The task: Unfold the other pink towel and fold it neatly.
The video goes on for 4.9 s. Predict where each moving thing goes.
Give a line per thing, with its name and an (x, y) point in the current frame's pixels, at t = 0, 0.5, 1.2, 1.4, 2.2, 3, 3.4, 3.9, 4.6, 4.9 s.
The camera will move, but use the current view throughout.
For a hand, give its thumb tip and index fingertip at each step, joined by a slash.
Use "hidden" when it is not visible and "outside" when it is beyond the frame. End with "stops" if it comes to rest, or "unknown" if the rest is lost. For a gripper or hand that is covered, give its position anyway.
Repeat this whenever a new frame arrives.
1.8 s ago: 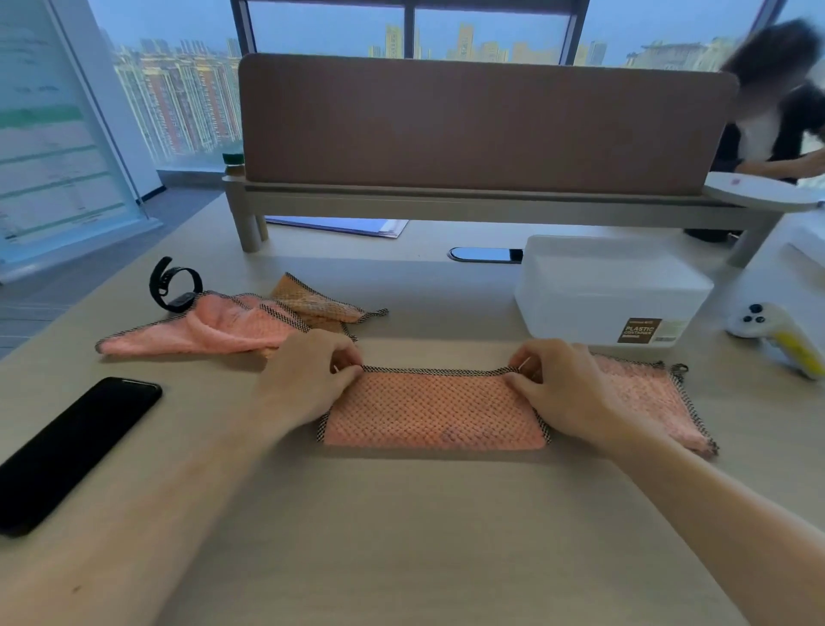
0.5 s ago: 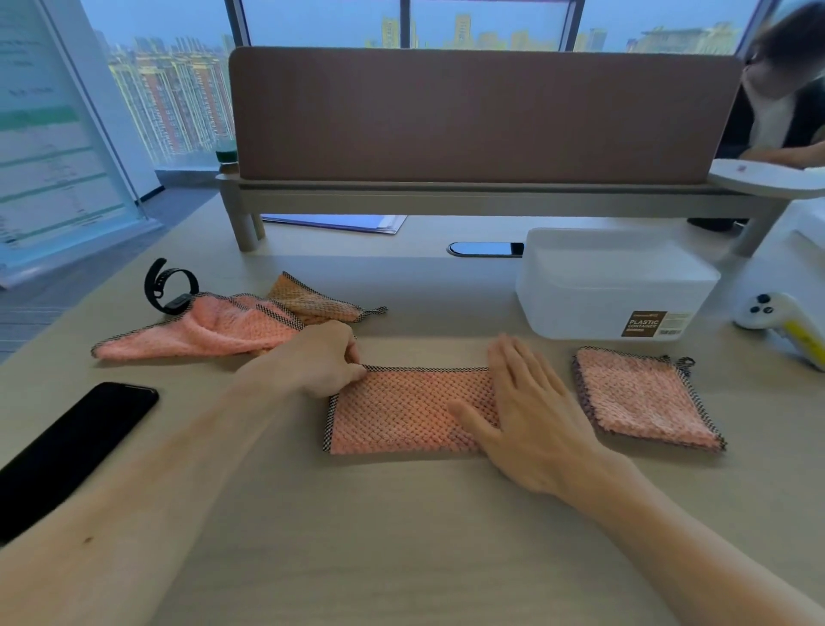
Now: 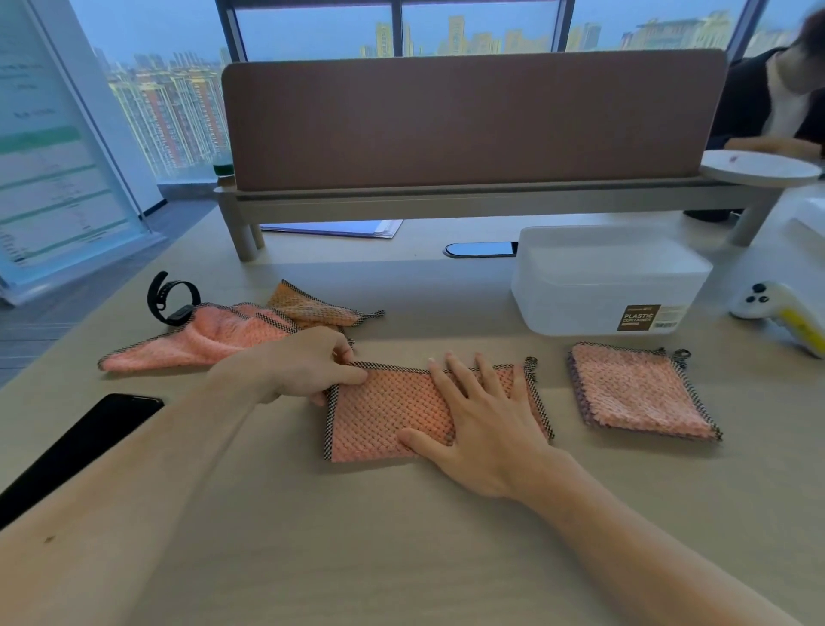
salmon-pink towel with dark trim: (436, 412) (437, 410) (437, 407) (439, 400) (495, 408) (497, 402) (493, 402) (492, 401) (484, 400) (479, 402)
left hand: (370, 372)/(351, 375) (347, 363)/(351, 371) (358, 373)/(358, 365) (370, 356)/(365, 365) (532, 356)/(511, 355) (473, 374)/(476, 350) (453, 366)/(464, 355) (459, 355)/(466, 359) (482, 400)/(476, 351) (446, 378)/(430, 345)
right hand: (402, 429)/(431, 354) (398, 442)/(430, 353) (402, 445)/(433, 357) (402, 442)/(434, 357) (525, 400)/(524, 401) (537, 397)/(540, 398) (540, 399)/(541, 398) (538, 402)/(545, 403) (468, 372)/(464, 346) (470, 390)/(480, 346)

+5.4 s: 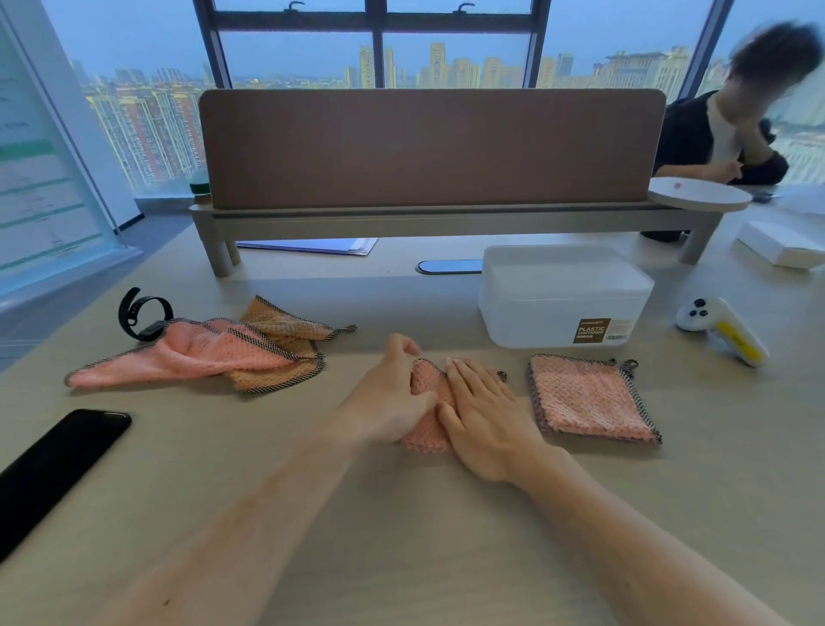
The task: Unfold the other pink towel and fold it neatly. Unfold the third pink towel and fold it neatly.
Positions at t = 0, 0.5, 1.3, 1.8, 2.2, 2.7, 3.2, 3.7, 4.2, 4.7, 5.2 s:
salmon-pink towel with dark trim: (445, 405) (459, 319) (595, 338) (596, 385) (591, 394) stops
bright pink towel with dark trim: (188, 352) (188, 352) (188, 352) (188, 352) (188, 352) (188, 352) (188, 352) (178, 360) (355, 313) (394, 345) (380, 303)
left hand: (437, 395)/(421, 357) (463, 316)/(480, 284) (572, 351)/(569, 318) (581, 398)/(572, 359) (595, 372)/(582, 324) (581, 391)/(557, 343) (266, 342)/(267, 325) (268, 324)/(258, 324) (322, 185)/(315, 187) (294, 257)/(296, 265) (213, 172)/(226, 185)
right hand: (441, 398)/(448, 357) (507, 330)/(533, 306) (625, 346)/(615, 315) (618, 397)/(613, 361) (609, 361)/(597, 325) (594, 392)/(595, 349) (467, 388)/(468, 337) (411, 415)/(408, 386) (311, 211)/(336, 144) (448, 223)/(447, 215) (530, 179)/(518, 182)

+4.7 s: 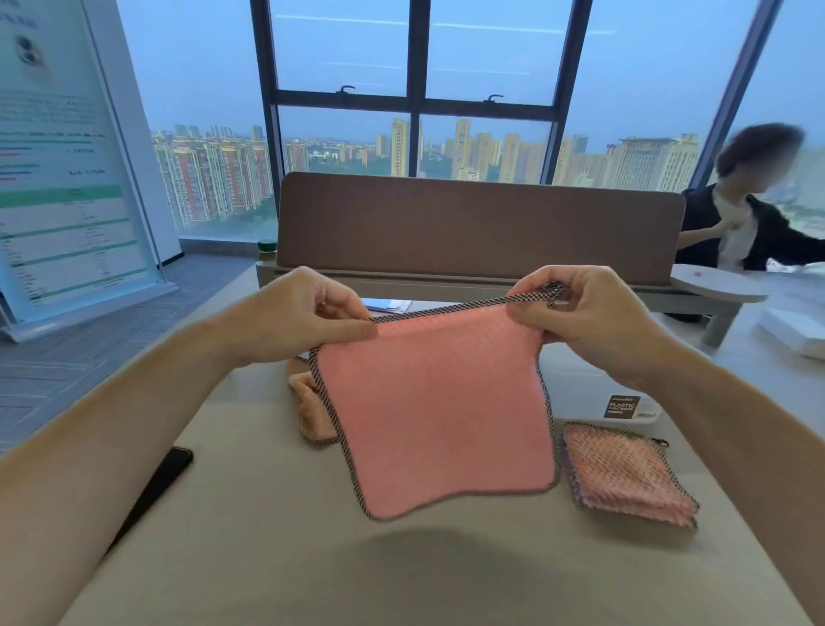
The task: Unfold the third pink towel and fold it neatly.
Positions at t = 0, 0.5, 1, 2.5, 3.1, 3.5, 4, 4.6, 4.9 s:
bright pink towel with dark trim: (438, 407) (449, 373) (437, 533) (449, 532) (448, 530) (448, 526) (450, 486) (445, 476) (445, 473)
left hand: (379, 329)/(378, 335) (343, 267)/(347, 275) (390, 415)/(386, 410) outside/(361, 612) outside/(343, 618) (344, 604)/(335, 600) (356, 489)/(355, 474) (371, 433)/(368, 435) (369, 431)/(367, 432)
right hand: (510, 311)/(509, 304) (587, 288)/(576, 287) (476, 417)/(473, 388) outside/(544, 617) outside/(559, 621) (568, 613)/(564, 611) (550, 490)/(550, 479) (507, 438)/(506, 440) (513, 435)/(511, 438)

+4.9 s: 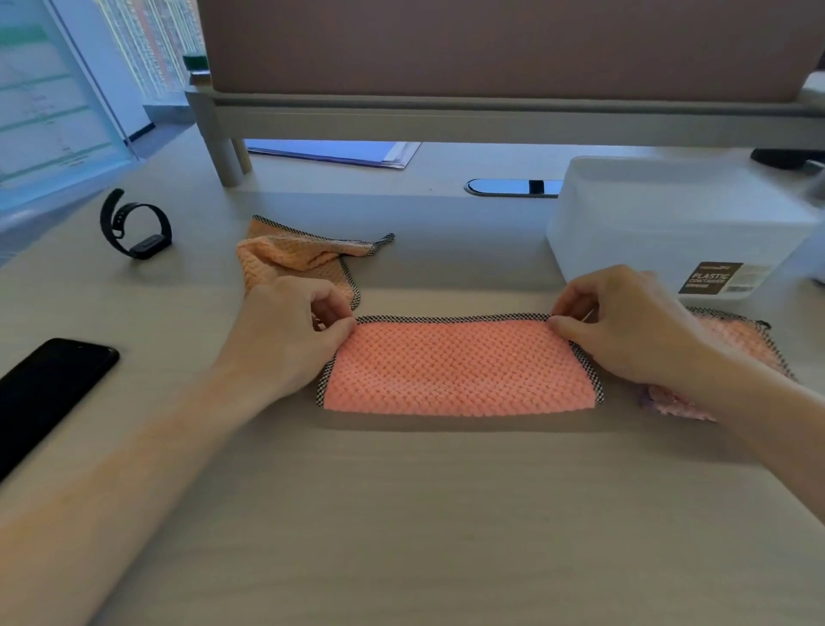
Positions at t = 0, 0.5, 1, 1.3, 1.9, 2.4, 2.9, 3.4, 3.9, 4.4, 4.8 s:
bright pink towel with dark trim: (459, 365) (455, 369) (450, 368) (454, 366) (458, 354) (511, 368) (508, 372) (510, 373) (511, 373) (530, 380) (518, 372)
left hand: (354, 317)/(351, 319) (448, 347)/(441, 293) (398, 326)/(395, 301) (387, 330)/(365, 320) (384, 268)/(389, 282) (580, 310)/(563, 321) (541, 312)/(523, 314) (539, 316)/(507, 314) (504, 312)/(516, 312) (558, 382)/(545, 312) (576, 425)/(520, 303)
right hand: (555, 318)/(553, 323) (460, 355)/(462, 300) (476, 352)/(516, 271) (408, 380)/(439, 304) (428, 345)/(457, 274) (570, 344)/(569, 378) (584, 365)/(599, 393) (581, 365)/(599, 368) (551, 319)/(538, 305) (546, 303)/(550, 316) (522, 362)/(531, 298)

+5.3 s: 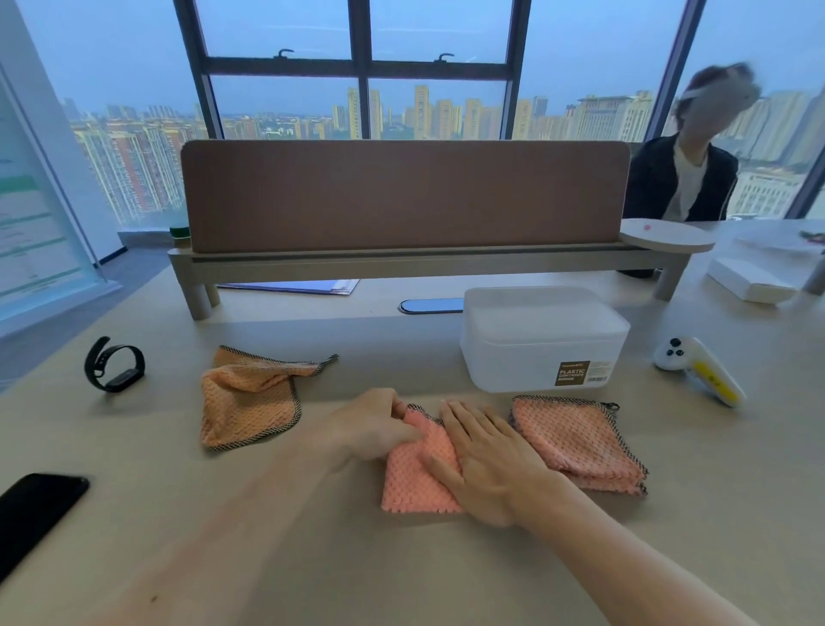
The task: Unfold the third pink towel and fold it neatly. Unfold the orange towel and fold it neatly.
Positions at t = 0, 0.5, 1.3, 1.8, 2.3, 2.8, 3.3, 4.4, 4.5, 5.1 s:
bright pink towel with dark trim: (431, 462) (431, 438) (549, 372) (586, 414) (585, 423) (579, 435) stops
orange towel with dark trim: (251, 396) (251, 396) (251, 396) (251, 396) (251, 396) (251, 396) (251, 396) (330, 429) (335, 495) (418, 411)
left hand: (421, 433)/(409, 421) (420, 406)/(439, 394) (536, 345)/(540, 331) (569, 396)/(566, 379) (566, 405)/(556, 380) (584, 408)/(570, 367) (565, 433)/(543, 393) (318, 341)/(333, 366) (397, 425)/(390, 447) (284, 390)/(300, 400)
right hand: (424, 453)/(443, 400) (434, 419)/(449, 377) (579, 388)/(576, 332) (614, 427)/(602, 384) (615, 428)/(606, 384) (598, 392)/(585, 363) (582, 428)/(572, 386) (407, 346)/(360, 397) (411, 320)/(356, 390) (429, 265)/(391, 295)

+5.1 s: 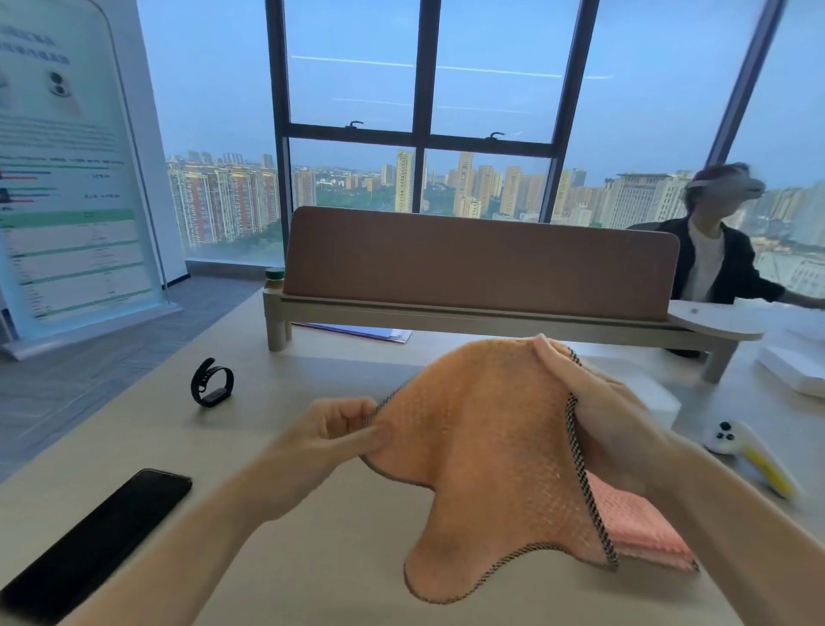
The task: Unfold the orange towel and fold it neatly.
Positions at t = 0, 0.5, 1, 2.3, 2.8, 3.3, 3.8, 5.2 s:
orange towel with dark trim: (490, 458) (425, 470) (415, 501) (403, 522) (402, 540) (412, 580) (410, 538) (409, 533)
left hand: (394, 423)/(399, 434) (347, 342)/(366, 364) (361, 392)/(361, 402) (331, 623)/(339, 584) (278, 619)/(325, 609) outside (343, 492)/(345, 493) (396, 512)/(392, 458)
right hand: (530, 339)/(492, 357) (529, 367)/(501, 384) (473, 405)/(473, 416) outside/(479, 574) outside outside (478, 497)/(482, 498) (420, 530)/(445, 466)

